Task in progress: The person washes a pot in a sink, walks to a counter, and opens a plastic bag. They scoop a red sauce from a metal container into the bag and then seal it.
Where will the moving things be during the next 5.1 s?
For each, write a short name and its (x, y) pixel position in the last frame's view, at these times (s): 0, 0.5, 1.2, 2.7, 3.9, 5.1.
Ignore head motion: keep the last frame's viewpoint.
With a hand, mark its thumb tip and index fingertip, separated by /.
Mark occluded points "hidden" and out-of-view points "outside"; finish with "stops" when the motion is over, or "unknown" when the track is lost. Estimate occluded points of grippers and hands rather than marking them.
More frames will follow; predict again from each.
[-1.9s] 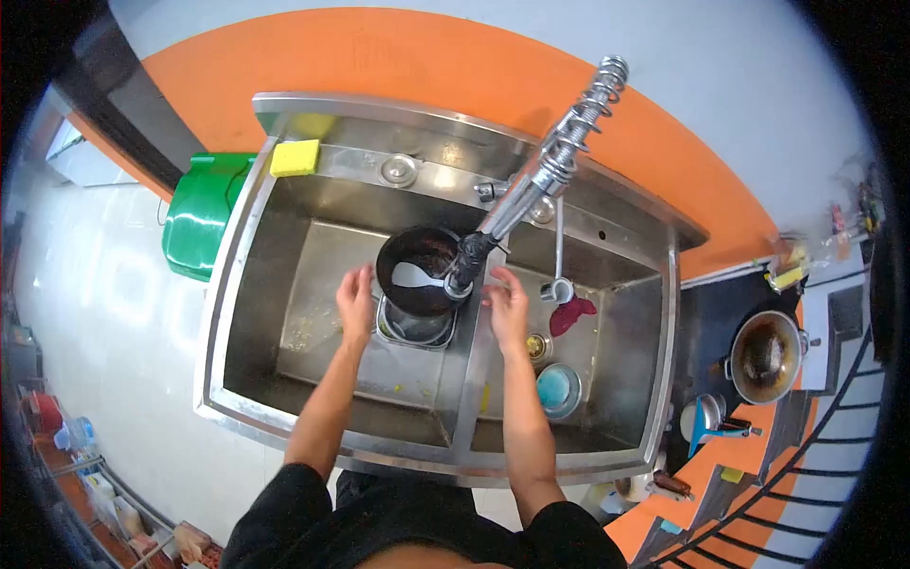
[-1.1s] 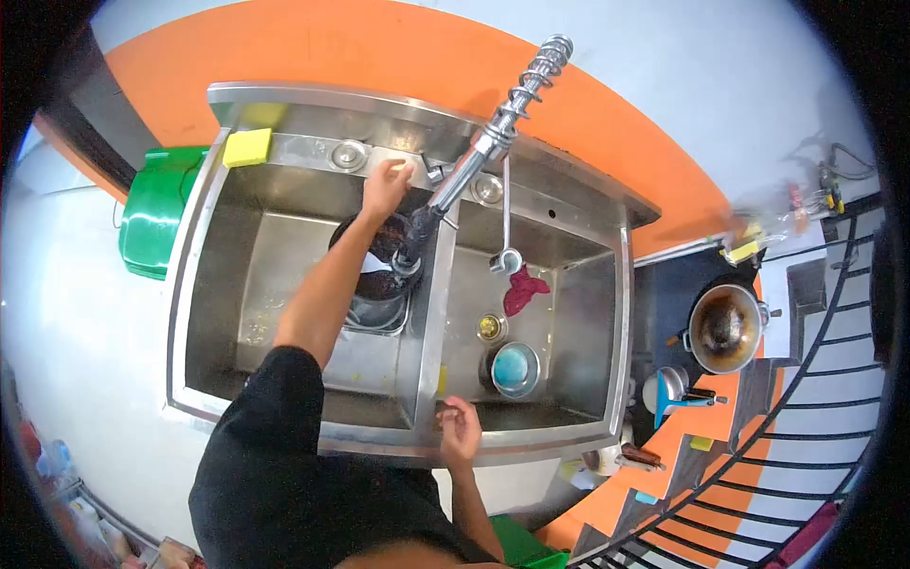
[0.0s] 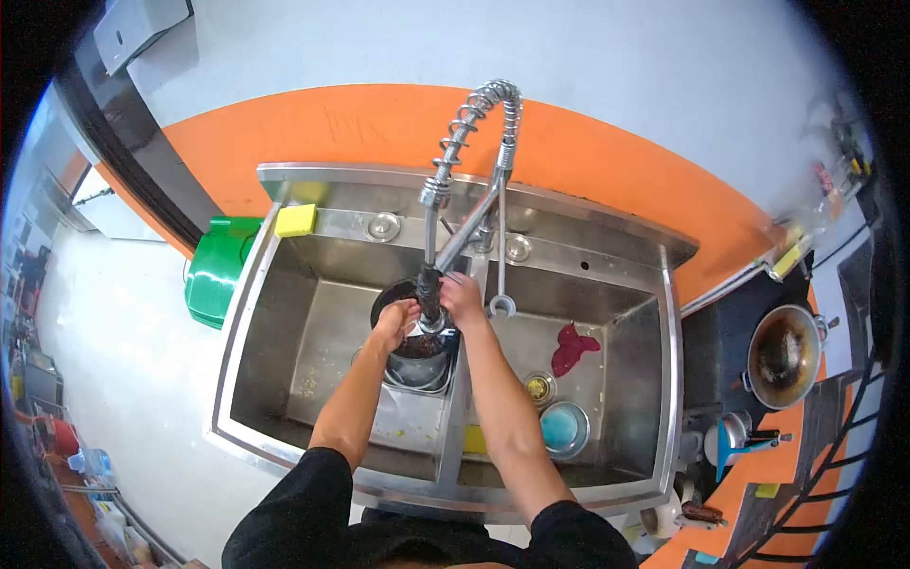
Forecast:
left hand: (413, 301)/(418, 300) (449, 274)/(453, 265) (450, 256)/(462, 265) (158, 357)/(157, 342) (52, 333)/(52, 332) (49, 354)/(51, 356)
right hand: (443, 279)/(437, 276) (447, 269)/(433, 274) (439, 283)/(444, 268) (203, 339)/(215, 332) (71, 306)/(77, 308) (49, 315)/(51, 317)

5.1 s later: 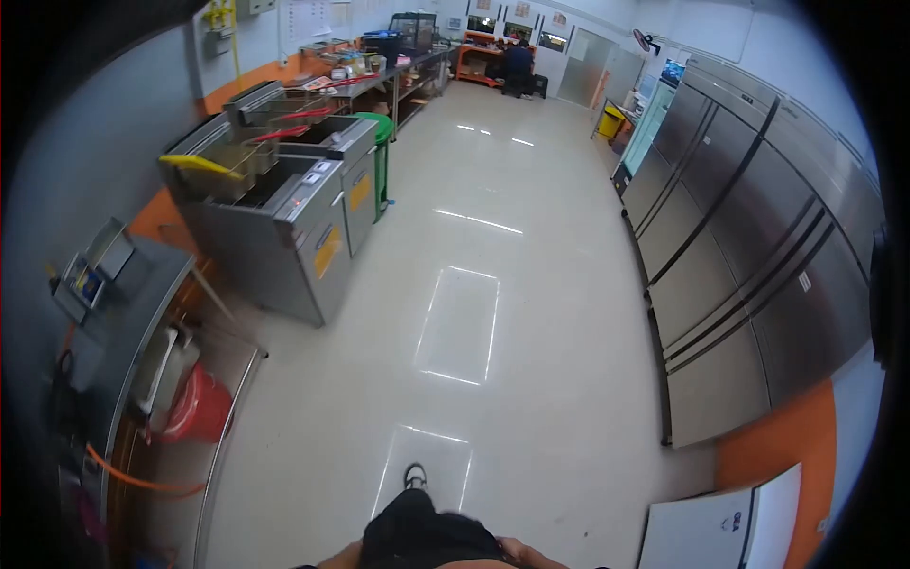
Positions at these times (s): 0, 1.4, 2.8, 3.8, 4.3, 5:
left hand: (354, 533)/(353, 532) (421, 164)/(418, 170) (367, 73)/(364, 73) (369, 60)/(368, 61) (378, 59)/(377, 59) (379, 64)/(378, 63)
right hand: (491, 535)/(483, 541) (469, 148)/(469, 153) (348, 50)/(348, 50) (356, 42)/(357, 42) (378, 59)/(377, 60) (378, 62)/(379, 63)

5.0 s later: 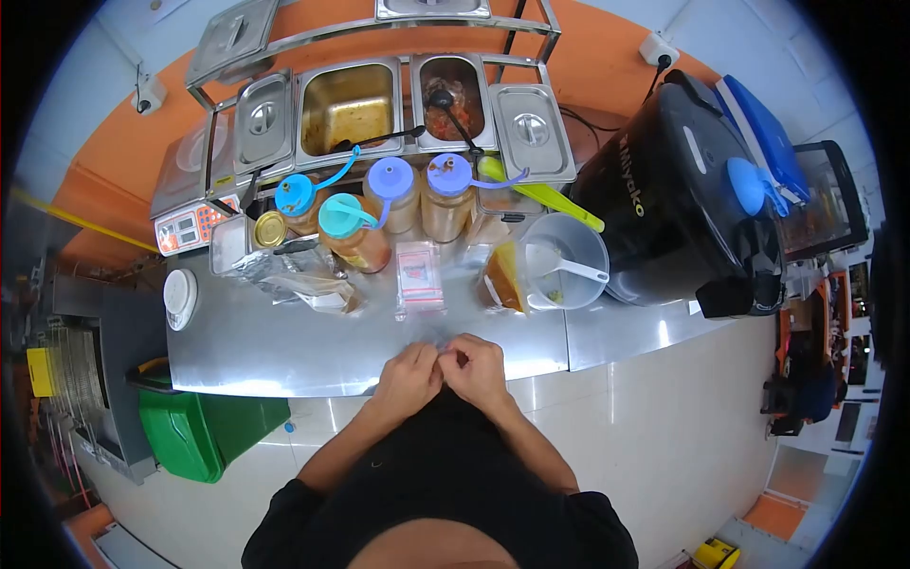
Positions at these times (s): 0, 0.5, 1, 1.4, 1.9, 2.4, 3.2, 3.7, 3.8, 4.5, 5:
small clear zip bag: (439, 351) (446, 349) (435, 345) (424, 334) (418, 316) (424, 345) (422, 333) (413, 326) (413, 325) (418, 315) (365, 276)
left hand: (436, 362)/(432, 354) (435, 356)/(441, 341) (431, 358)/(425, 356) (422, 331)/(413, 332) (407, 316)/(400, 305) (400, 342)/(414, 342) (413, 334)/(405, 326) (397, 323)/(389, 318) (395, 321)/(384, 314) (426, 339)/(419, 286) (383, 301)/(377, 239)
right hand: (449, 347)/(452, 348) (446, 353)/(453, 354) (449, 354)/(458, 360) (438, 333)/(439, 326) (433, 314)/(429, 308) (438, 328)/(420, 328) (432, 328)/(443, 322) (423, 316)/(437, 315) (425, 312)/(440, 311) (430, 289)/(447, 259) (457, 122)/(457, 106)

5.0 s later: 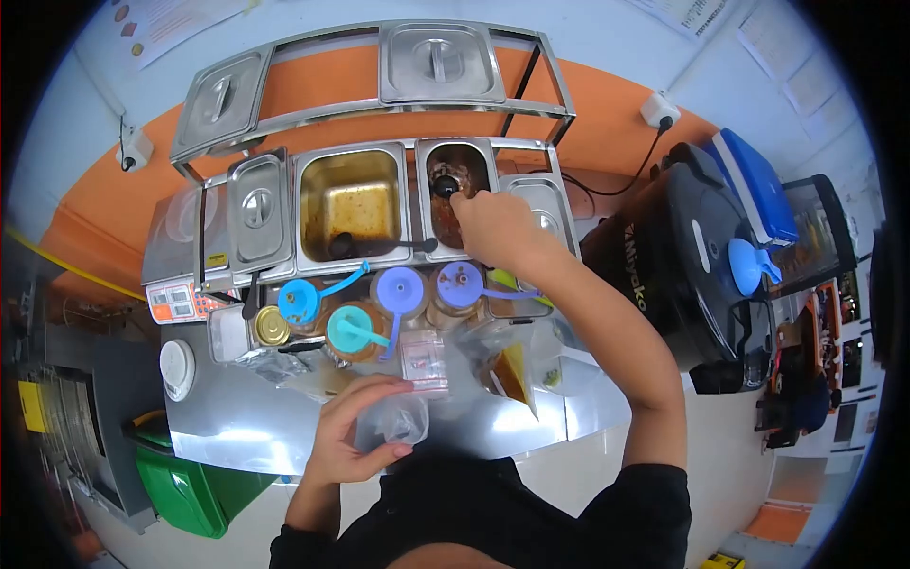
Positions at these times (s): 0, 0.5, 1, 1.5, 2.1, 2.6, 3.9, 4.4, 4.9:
small black ladle: (451, 193) (455, 206) (465, 221) (453, 236) (473, 216) (478, 213) (472, 202) (471, 190) (444, 174)
small clear zip bag: (394, 422) (385, 377) (358, 376) (331, 367) (324, 337) (359, 269) (367, 224) (418, 196) (395, 186)
left hand: (413, 444)/(402, 387) (397, 406)/(376, 347) (380, 403)/(349, 344) (355, 392)/(318, 333) (342, 363)/(307, 304) (369, 297)/(346, 233) (379, 241)/(363, 195) (442, 207)/(420, 169) (431, 195)/(400, 152)
right hand: (469, 228)/(468, 208) (494, 216)/(494, 209) (510, 209)/(504, 208) (492, 235)/(493, 232) (522, 219)/(514, 224) (520, 214)/(514, 211) (533, 209)/(523, 209) (545, 198)/(539, 185) (531, 213)/(514, 176)

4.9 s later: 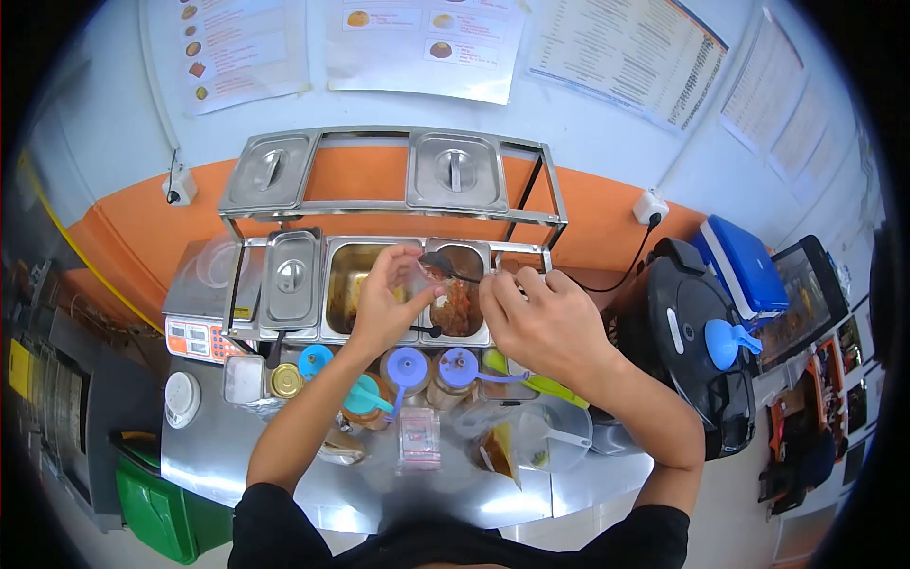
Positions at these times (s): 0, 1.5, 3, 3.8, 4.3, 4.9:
small black ladle: (452, 273) (456, 298) (459, 322) stops
small clear zip bag: (412, 279) (378, 297) (414, 524) (424, 520) (424, 515) (433, 514)
left hand: (441, 289)/(419, 252) (399, 311)/(359, 278) (408, 527)/(408, 527) (402, 514)/(403, 511) (409, 507)/(409, 497) (425, 497)/(425, 492)
right hand: (515, 308)/(503, 279) (489, 292)/(491, 286) (422, 518)/(422, 513) (426, 519)/(427, 508) (429, 506)/(427, 501) (438, 505)/(437, 498)

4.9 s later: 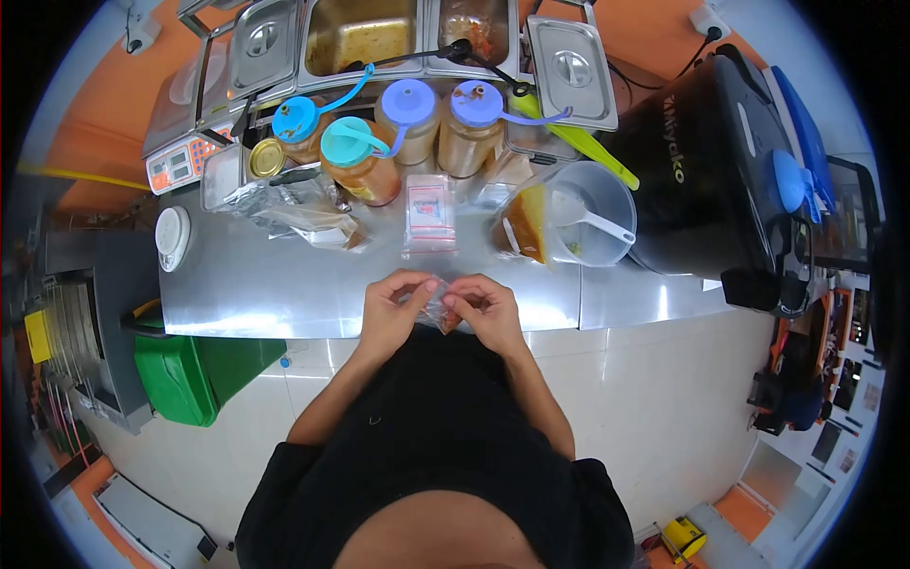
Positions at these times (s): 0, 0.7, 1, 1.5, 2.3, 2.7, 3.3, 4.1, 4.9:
small clear zip bag: (442, 306) (437, 293) (444, 293) (438, 295) (452, 307) (483, 278) (493, 262) stops
left hand: (432, 282)/(433, 275) (425, 291)/(424, 285) (427, 296)/(424, 287) (425, 291)/(423, 286) (441, 303)/(441, 301) (442, 256)/(442, 247) (426, 256)/(429, 246) (449, 308)/(450, 300) (438, 297)/(437, 291)
right hand: (449, 295)/(448, 285) (455, 285)/(454, 278) (461, 285)/(462, 278) (449, 293)/(450, 286) (458, 311)/(471, 310) (494, 275)/(494, 272) (518, 291)/(542, 287) (457, 302)/(454, 303) (459, 294)/(470, 292)

